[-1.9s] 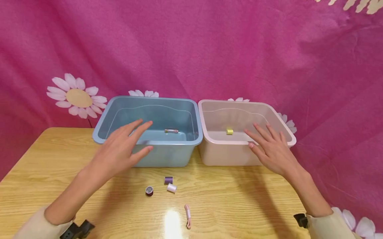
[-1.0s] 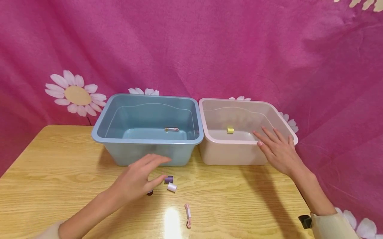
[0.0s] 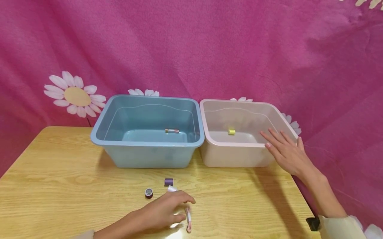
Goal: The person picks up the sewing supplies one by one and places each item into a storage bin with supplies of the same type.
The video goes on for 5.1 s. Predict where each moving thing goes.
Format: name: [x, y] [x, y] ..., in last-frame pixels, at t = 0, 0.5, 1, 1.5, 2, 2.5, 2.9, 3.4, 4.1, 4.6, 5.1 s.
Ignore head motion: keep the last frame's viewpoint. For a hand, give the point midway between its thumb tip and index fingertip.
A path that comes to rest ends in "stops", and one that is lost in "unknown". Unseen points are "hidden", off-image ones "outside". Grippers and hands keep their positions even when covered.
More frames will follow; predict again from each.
pink embroidery floss skein: [189, 218] [189, 218] [187, 221] [185, 223] [185, 223] [183, 210] [177, 191] [171, 171] [162, 142] [158, 127] [156, 123]
left hand: [193, 205] [194, 213] [191, 213] [187, 214] [185, 216] [183, 204] [178, 186] [170, 169] [161, 142] [158, 128] [156, 124]

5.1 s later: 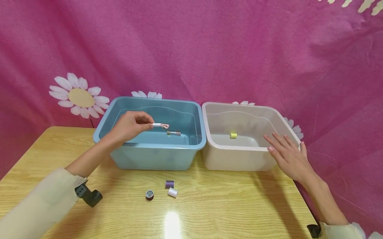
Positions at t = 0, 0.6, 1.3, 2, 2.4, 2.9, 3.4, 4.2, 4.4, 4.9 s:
pink embroidery floss skein: [158, 125] [158, 126] [159, 129] [160, 131] [160, 133] [156, 135] [163, 143] stops

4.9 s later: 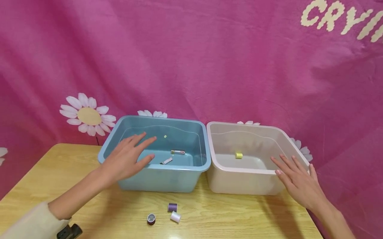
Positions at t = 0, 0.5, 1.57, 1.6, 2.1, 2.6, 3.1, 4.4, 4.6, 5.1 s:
left hand: [159, 146] [149, 151] [144, 152] stops
right hand: [273, 162] [273, 162] [273, 162] [273, 162] [276, 164] [236, 189] [205, 203] [182, 212] stops

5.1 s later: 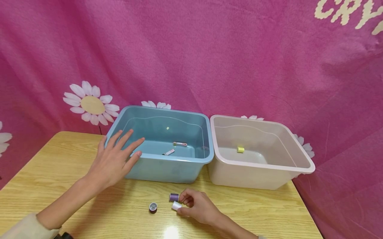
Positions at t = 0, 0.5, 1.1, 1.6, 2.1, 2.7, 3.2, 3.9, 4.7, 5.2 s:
white thread spool: [177, 206] [178, 207] [178, 210] [181, 207] [185, 201] [194, 188] [214, 173] [239, 153] [250, 144] [248, 146]
right hand: [181, 203] [182, 204] [182, 207] [184, 205] [188, 199] [196, 186] [214, 172] [238, 153] [248, 144] [247, 144]

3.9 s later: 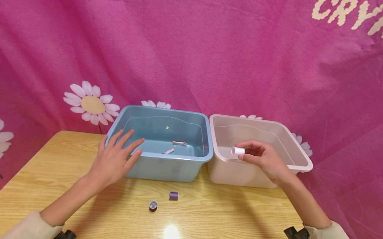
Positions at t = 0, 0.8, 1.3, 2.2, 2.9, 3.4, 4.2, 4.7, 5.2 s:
white thread spool: [238, 151] [249, 143] [247, 145] [243, 146] [242, 148] [243, 149] [234, 158] stops
right hand: [237, 152] [247, 143] [246, 143] [242, 147] [242, 148] [243, 149] [243, 146] [242, 142] [241, 141]

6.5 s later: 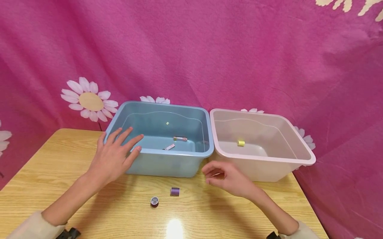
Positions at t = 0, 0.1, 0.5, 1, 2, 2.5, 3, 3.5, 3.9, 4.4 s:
right hand: [205, 175] [204, 176] [197, 181] [190, 186] [183, 188] [179, 190] [178, 191] [179, 191] [179, 189] [181, 188]

